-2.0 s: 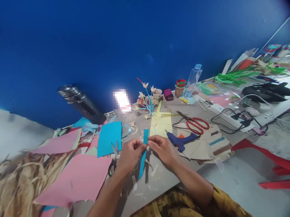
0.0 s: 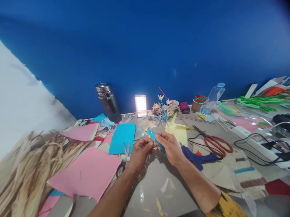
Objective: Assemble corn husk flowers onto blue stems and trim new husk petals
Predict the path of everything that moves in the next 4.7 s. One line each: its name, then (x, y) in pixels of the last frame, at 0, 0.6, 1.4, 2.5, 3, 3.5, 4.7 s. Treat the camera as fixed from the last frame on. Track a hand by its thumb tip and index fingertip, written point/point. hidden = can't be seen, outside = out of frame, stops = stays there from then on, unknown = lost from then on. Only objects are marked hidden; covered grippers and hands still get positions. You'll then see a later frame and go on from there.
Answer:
blue paper strip: (157, 142) (157, 149) (157, 156) (157, 163) (157, 162) (162, 161) (160, 169)
corn husk flower on a thin stem: (150, 127) (151, 131) (147, 133) (151, 133) (148, 133) (131, 136) (151, 144)
left hand: (154, 142)/(152, 145) (151, 140)/(149, 140) (151, 139)/(149, 140) (149, 143)/(153, 139) (149, 138)/(148, 140) (145, 140)/(143, 139) (162, 151)/(155, 156)
right hand: (155, 136)/(155, 141) (152, 139)/(153, 143) (151, 143)/(151, 146) (153, 142)/(151, 141) (152, 144)/(149, 143) (154, 146)/(153, 147) (205, 161)/(194, 152)

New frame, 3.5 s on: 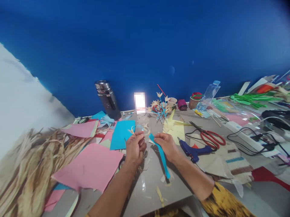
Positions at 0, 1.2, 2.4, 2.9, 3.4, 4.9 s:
blue paper strip: (161, 154) (160, 161) hidden (161, 164) (162, 163) (175, 157)
corn husk flower on a thin stem: (132, 131) (151, 139) hidden (153, 140) (151, 139) (160, 137)
dark blue glue gun: (192, 151) (196, 149) (180, 159) (180, 158) (188, 151) (198, 151)
left hand: (146, 135)/(143, 134) (162, 145)/(155, 150) unknown
right hand: (155, 141)/(153, 141) (201, 153)/(191, 145) (185, 164)/(181, 161) (185, 164)/(182, 163) (191, 158)/(191, 150) (172, 141)/(172, 146)

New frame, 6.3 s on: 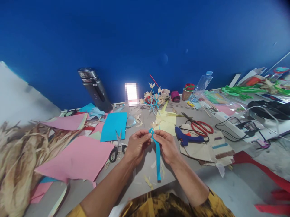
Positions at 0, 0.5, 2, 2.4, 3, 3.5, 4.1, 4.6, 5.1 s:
blue paper strip: (158, 154) (162, 155) (163, 153) (164, 153) (159, 156) (161, 154) (158, 151) (157, 140) (156, 137)
corn husk flower on a thin stem: (155, 126) (157, 124) (159, 128) (159, 130) (156, 128) (158, 128) (148, 127) (142, 125) (144, 126)
left hand: (154, 135)/(149, 133) (153, 134)/(149, 131) (156, 135)/(155, 139) (156, 136)/(155, 139) (157, 135)/(153, 139) (156, 136)/(155, 136) (150, 134)/(148, 132) (146, 133)/(143, 132) (150, 134)/(146, 133)
right hand: (152, 136)/(152, 136) (155, 136)/(156, 138) (157, 135)/(161, 140) (156, 136)/(157, 142) (156, 137)/(155, 142) (158, 135)/(158, 141) (172, 132)/(167, 129) (193, 142)/(185, 135) (160, 137)/(158, 135)

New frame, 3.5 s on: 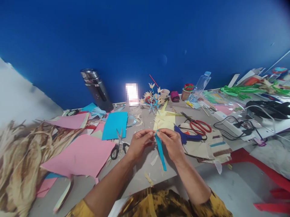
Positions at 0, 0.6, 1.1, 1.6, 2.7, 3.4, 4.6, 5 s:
blue paper strip: (160, 151) (157, 149) (157, 138) (155, 135) (152, 133) (154, 136) (152, 133) (157, 137)
corn husk flower on a thin stem: (158, 127) (148, 125) (142, 124) (144, 124) (142, 125) (144, 126) (146, 125) (143, 125)
left hand: (155, 134)/(154, 134) (150, 133)/(148, 130) (146, 131)/(143, 131) (150, 133)/(146, 132) (147, 130)/(145, 130) (150, 131)/(144, 133) (150, 133)/(149, 132) (149, 131)/(146, 131)
right hand: (158, 132)/(157, 138) (171, 131)/(166, 127) (191, 140)/(184, 133) (159, 135)/(157, 133) (151, 132)/(148, 132) (152, 132)/(150, 135) (151, 135)/(150, 139) (152, 135)/(149, 135)

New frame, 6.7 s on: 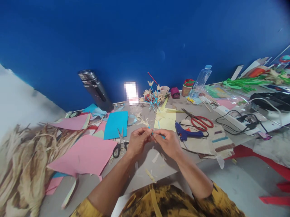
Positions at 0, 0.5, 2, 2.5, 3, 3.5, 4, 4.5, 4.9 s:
blue paper strip: (161, 136) (154, 137) (157, 141) (142, 125) (142, 125) (143, 123) (141, 125) (144, 125) (145, 130)
corn husk flower on a thin stem: (146, 122) (147, 124) (135, 117) (134, 116) (136, 117) (138, 115) (136, 117) (138, 116) (139, 114)
left hand: (153, 130)/(152, 132) (155, 132)/(151, 136) (145, 126)/(146, 129) (140, 123)/(144, 126) (145, 126)/(142, 132) (145, 125)/(149, 129) (146, 127)/(143, 133) (148, 127)/(146, 133) (146, 126)/(146, 131)
right hand: (154, 135)/(151, 139) (155, 138)/(152, 142) (145, 129)/(149, 137) (145, 128)/(145, 136) (146, 132)/(146, 138) (145, 131)/(147, 138) (146, 133)/(147, 141) stops

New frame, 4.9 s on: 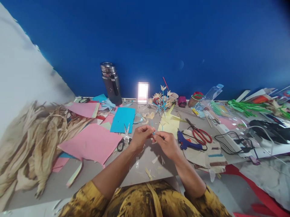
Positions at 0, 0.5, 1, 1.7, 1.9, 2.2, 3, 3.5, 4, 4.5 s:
blue paper strip: (153, 132) (151, 127) (154, 127) (152, 126) (152, 127) (154, 133) (155, 131) (157, 128) (156, 128) (158, 133)
left hand: (155, 128)/(154, 133) (156, 131)/(152, 136) (157, 131)/(153, 137) (157, 131)/(153, 136) (156, 131)/(152, 136) (157, 130)/(155, 135) (159, 133)/(157, 138) (159, 133)/(158, 137) (159, 135)/(156, 137) (160, 135)/(156, 138)
right hand: (154, 135)/(153, 142) (155, 137)/(153, 143) (154, 136)/(153, 143) (154, 137)/(151, 141) (154, 139)/(152, 146) (154, 139)/(153, 144) (158, 139)/(155, 146) (158, 137)/(156, 144) (158, 140)/(155, 145) (160, 139)/(157, 144)

